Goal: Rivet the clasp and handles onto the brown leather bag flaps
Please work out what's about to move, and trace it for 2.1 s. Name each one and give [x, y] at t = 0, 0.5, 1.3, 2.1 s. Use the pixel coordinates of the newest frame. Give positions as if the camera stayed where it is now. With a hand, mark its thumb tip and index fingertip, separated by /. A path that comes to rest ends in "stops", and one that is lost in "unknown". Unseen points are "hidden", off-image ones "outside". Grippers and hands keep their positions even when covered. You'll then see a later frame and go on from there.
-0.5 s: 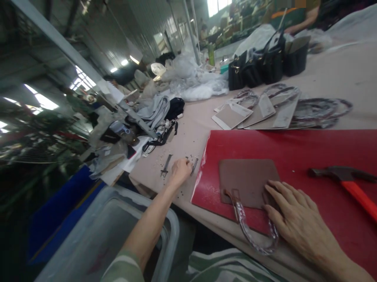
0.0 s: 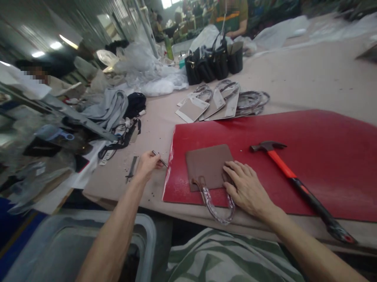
small metal rivet punch: [159, 160] [207, 172] [211, 173] [213, 171]
left hand: [163, 156]/[162, 160] [206, 167]/[206, 168] [210, 171]/[214, 173] [213, 174]/[215, 176]

